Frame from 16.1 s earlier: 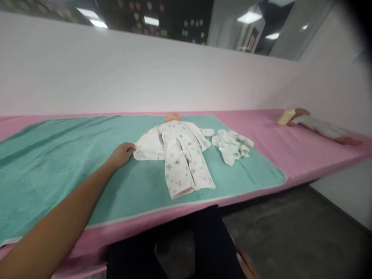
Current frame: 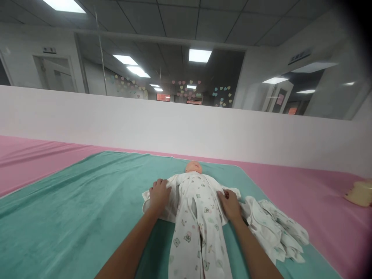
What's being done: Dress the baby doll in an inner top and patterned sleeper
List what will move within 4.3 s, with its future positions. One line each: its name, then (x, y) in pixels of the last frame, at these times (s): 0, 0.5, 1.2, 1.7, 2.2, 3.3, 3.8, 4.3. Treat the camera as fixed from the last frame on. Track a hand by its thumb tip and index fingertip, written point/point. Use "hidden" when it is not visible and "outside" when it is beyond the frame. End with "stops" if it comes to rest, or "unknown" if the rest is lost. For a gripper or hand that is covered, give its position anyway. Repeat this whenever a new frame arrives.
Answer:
baby doll: (194, 179) (194, 179) (194, 179) (194, 179) (194, 179) (194, 179) (194, 179) (200, 182)
white patterned baby top: (173, 198) (181, 191) (200, 188) (199, 188) (206, 189) (171, 198) (171, 198) (177, 199)
left hand: (169, 187)/(167, 183) (182, 170)/(182, 177) (205, 198)/(192, 197) (192, 208)/(197, 199) (181, 196)/(182, 190) (162, 190)/(159, 187) (160, 190)/(155, 192) (140, 185)/(139, 188)
right hand: (220, 192)/(224, 192) (225, 182)/(222, 180) (213, 194)/(213, 201) (207, 213)/(208, 213) (225, 197)/(226, 204) (177, 186)/(176, 187) (170, 188)/(168, 184) (177, 180)/(182, 175)

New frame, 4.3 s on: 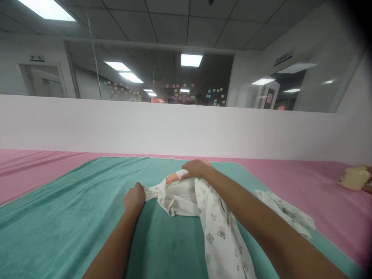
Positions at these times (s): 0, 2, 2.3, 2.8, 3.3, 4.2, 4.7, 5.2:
baby doll: (203, 180) (187, 180) (188, 180) (185, 181) (197, 188) (189, 190) stops
white patterned baby top: (180, 199) (221, 199) (223, 199) (217, 203) (220, 208) (217, 205) stops
patterned baby pants: (222, 232) (222, 232) (222, 232) (222, 232) (222, 232) (200, 226) (194, 226) (200, 253)
left hand: (142, 187)/(141, 191) (210, 189)/(213, 182) (221, 192)/(220, 189) (220, 186)/(216, 184) (207, 179)/(205, 180) (189, 195)/(182, 200) (177, 239)/(175, 218) (182, 217)/(177, 223)
right hand: (181, 178)/(185, 174) (249, 186)/(248, 190) (250, 186)/(250, 191) (246, 186)/(247, 191) (237, 188)/(235, 187) (203, 199)/(213, 203) (205, 227)/(210, 221) (207, 214)/(208, 222)

